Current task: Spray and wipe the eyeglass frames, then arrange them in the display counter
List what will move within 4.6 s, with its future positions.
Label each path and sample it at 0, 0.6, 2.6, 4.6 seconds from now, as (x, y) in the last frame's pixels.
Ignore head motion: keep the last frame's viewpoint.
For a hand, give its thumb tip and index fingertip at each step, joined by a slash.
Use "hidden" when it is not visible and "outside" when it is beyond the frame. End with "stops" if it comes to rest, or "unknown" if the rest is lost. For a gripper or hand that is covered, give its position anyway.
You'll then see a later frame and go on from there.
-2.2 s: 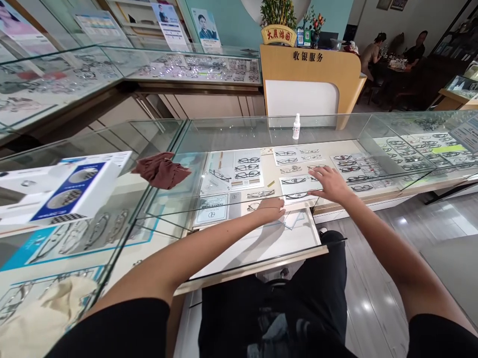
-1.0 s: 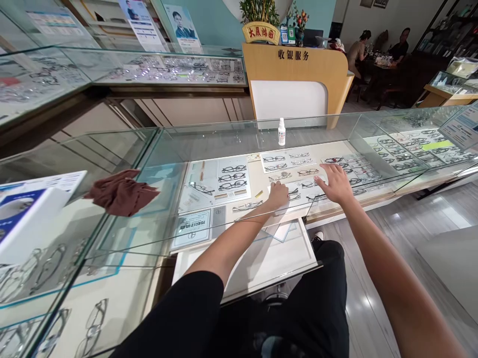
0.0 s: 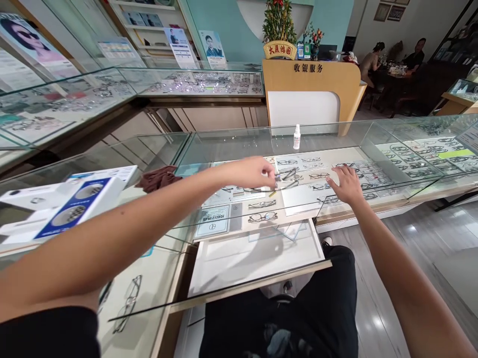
bunch of thin dark eyeglass frames: (286, 178) (286, 163) (272, 163) (272, 163)
gold-toned eyeglass frame: (292, 178) (292, 178) (292, 180) (274, 152)
left hand: (272, 185)/(266, 185) (273, 169)/(270, 170) (294, 184)/(291, 181) (268, 156)/(267, 156)

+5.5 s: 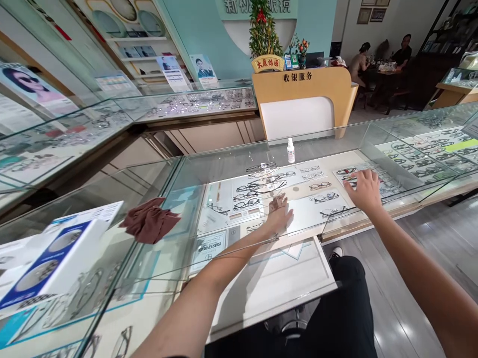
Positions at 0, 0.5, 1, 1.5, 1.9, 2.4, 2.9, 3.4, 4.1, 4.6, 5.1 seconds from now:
bunch of thin metal eyeglass frames: hidden (285, 177) (289, 179) (289, 222) (307, 252) (264, 158) (265, 162) stops
bunch of brownish wire eyeglass frames: (255, 228) (255, 228) (255, 228) (255, 228) (255, 228) (255, 228) (255, 228) (255, 228) (268, 225) (275, 256) (241, 214)
left hand: (291, 209)/(291, 201) (294, 185)/(290, 179) (296, 186)/(292, 182) (302, 234)/(297, 221) (316, 269)/(302, 266) (273, 162)/(265, 156) (267, 157)/(264, 157) (276, 263)/(268, 270) (264, 233)/(263, 232) (263, 262)/(263, 260) (229, 226)/(226, 224)

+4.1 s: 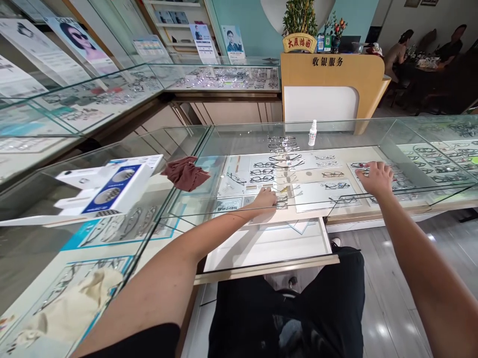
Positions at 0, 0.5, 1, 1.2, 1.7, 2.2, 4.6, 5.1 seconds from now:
bunch of brownish wire eyeglass frames: (278, 201) (282, 226) (260, 183) (251, 165) (254, 164) (252, 165) (243, 167) (243, 167)
left hand: (273, 208)/(272, 207) (271, 230)/(271, 228) (249, 190)/(246, 188) (244, 169)/(241, 167) stops

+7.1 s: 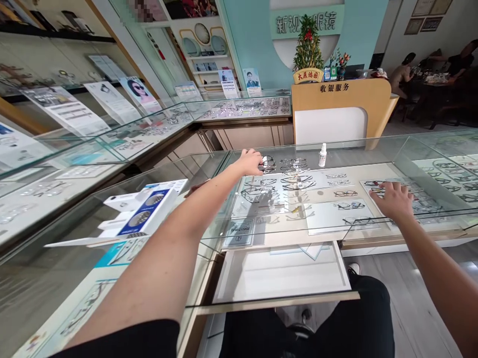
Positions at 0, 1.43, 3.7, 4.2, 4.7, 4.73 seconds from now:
thin eyeglass frame with tag: (244, 197) (244, 197) (258, 250) (234, 221) (229, 178) (229, 178)
left hand: (261, 173)/(261, 167) (261, 173)/(260, 174) (256, 239)/(261, 241) (219, 213)/(237, 207) (227, 167)/(226, 169) (227, 168)/(227, 170)

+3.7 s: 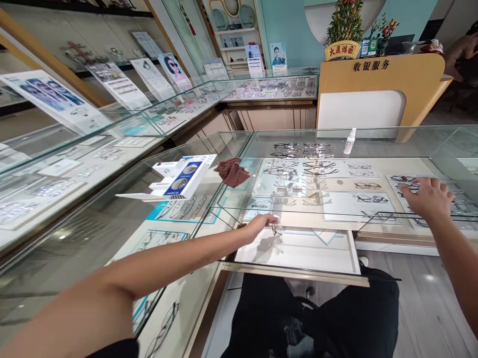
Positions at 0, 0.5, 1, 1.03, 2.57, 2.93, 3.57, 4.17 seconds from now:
maroon cleaning cloth: (232, 171) (232, 171) (232, 171) (232, 171) (293, 220) (297, 215) (331, 206) (347, 207)
thin eyeglass frame with tag: (274, 228) (258, 198) (253, 158) stops
left hand: (273, 218)/(278, 221) (245, 188)/(260, 185) (252, 148)/(251, 150) (252, 148)/(251, 150) (289, 217)/(289, 213) (297, 220)/(296, 208) (323, 215)/(325, 202) (345, 221)/(349, 209)

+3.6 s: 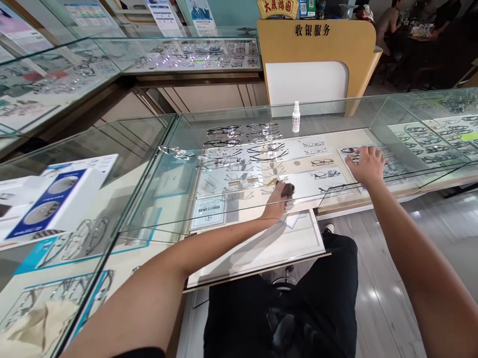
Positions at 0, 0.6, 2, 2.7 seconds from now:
maroon cleaning cloth: (287, 191) (305, 187) (303, 169) (288, 158)
left hand: (286, 199)/(287, 185) (309, 199)/(310, 187) (303, 176)/(304, 168) (292, 163)/(285, 155)

